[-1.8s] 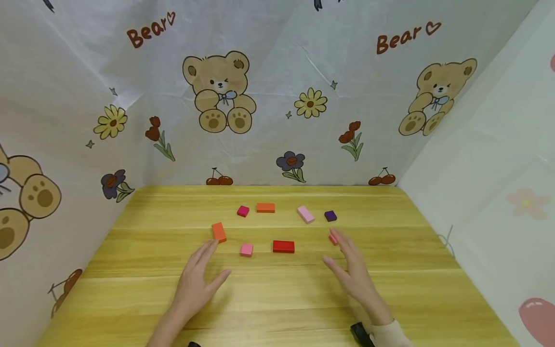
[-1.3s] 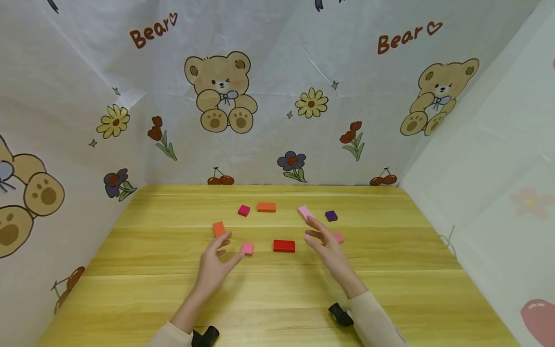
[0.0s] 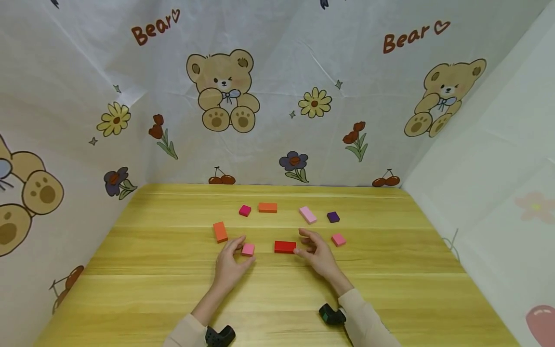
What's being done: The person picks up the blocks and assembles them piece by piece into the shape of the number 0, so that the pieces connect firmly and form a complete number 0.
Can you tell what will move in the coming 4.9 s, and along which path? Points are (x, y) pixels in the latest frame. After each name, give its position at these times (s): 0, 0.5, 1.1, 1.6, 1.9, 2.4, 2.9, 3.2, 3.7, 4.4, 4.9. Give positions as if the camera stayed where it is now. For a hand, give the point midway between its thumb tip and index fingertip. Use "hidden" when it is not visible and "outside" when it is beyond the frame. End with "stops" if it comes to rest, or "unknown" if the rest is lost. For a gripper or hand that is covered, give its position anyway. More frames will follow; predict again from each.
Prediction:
small pink square block: (248, 249) (248, 249) (251, 252) (251, 251) (251, 251) (250, 251) (251, 258) (251, 263) (251, 269) (251, 276) (253, 280)
red rectangular block: (285, 247) (285, 247) (285, 247) (286, 247) (286, 247) (287, 245) (287, 257) (286, 265) (285, 277) (280, 294) (280, 300)
left hand: (253, 248) (252, 249) (254, 252) (254, 252) (254, 251) (253, 250) (253, 258) (255, 263) (253, 269) (254, 277) (256, 280)
right hand: (301, 241) (297, 246) (295, 249) (296, 249) (296, 249) (298, 248) (298, 260) (297, 268) (295, 279) (291, 295) (291, 302)

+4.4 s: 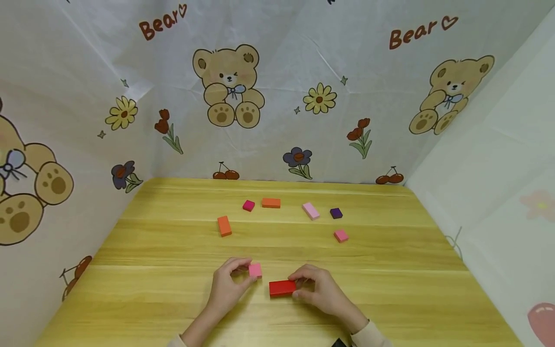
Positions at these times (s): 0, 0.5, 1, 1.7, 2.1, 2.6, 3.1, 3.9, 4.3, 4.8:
small pink square block: (255, 270) (257, 274) (258, 276) (261, 282) (261, 283) stops
left hand: (258, 271) (259, 274) (261, 278) (264, 283) (265, 286) (267, 290) (267, 292) stops
right hand: (294, 289) (293, 295) (293, 299) (292, 299) (292, 298) (292, 299) (292, 298) (292, 297) (299, 286) (343, 233)

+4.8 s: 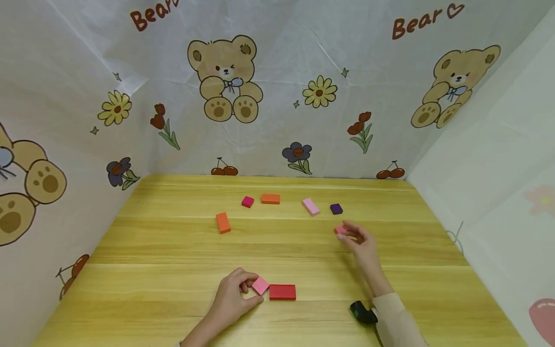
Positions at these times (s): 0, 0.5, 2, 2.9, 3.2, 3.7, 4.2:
small pink square block: (340, 230) (340, 230) (342, 231) (323, 253) (315, 264) (307, 278) (304, 283)
right hand: (344, 230) (351, 228) (346, 233) (327, 256) (319, 267) (310, 281) (306, 286)

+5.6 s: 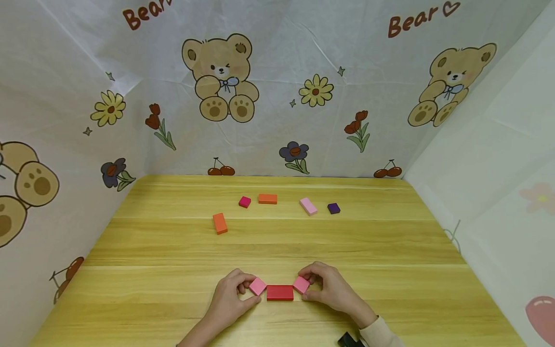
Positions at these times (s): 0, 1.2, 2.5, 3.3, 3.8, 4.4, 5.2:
right hand: (302, 289) (302, 289) (324, 211) (313, 206) (312, 207) (312, 207) (316, 215)

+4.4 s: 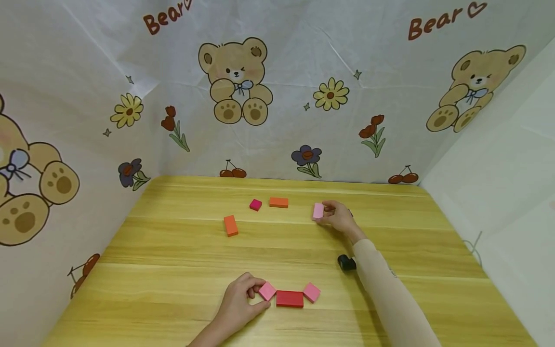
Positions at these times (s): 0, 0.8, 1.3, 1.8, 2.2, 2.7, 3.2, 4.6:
light pink rectangular block: (318, 211) (321, 220) (321, 234) (319, 250) (317, 261) (315, 267) stops
right hand: (324, 212) (328, 220) (326, 236) (325, 252) (322, 265) (320, 269) stops

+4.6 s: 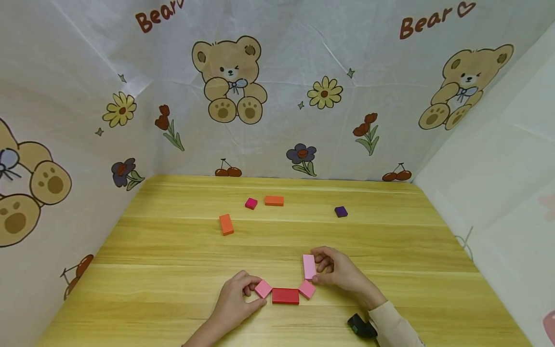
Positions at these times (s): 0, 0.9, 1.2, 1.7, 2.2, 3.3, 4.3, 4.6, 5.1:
orange rectangular block: (226, 225) (226, 225) (226, 225) (226, 225) (226, 225) (227, 224) (223, 222) (229, 225) (243, 237)
left hand: (268, 296) (268, 296) (268, 296) (267, 295) (250, 276) (226, 225) (222, 222) (228, 227) (242, 239)

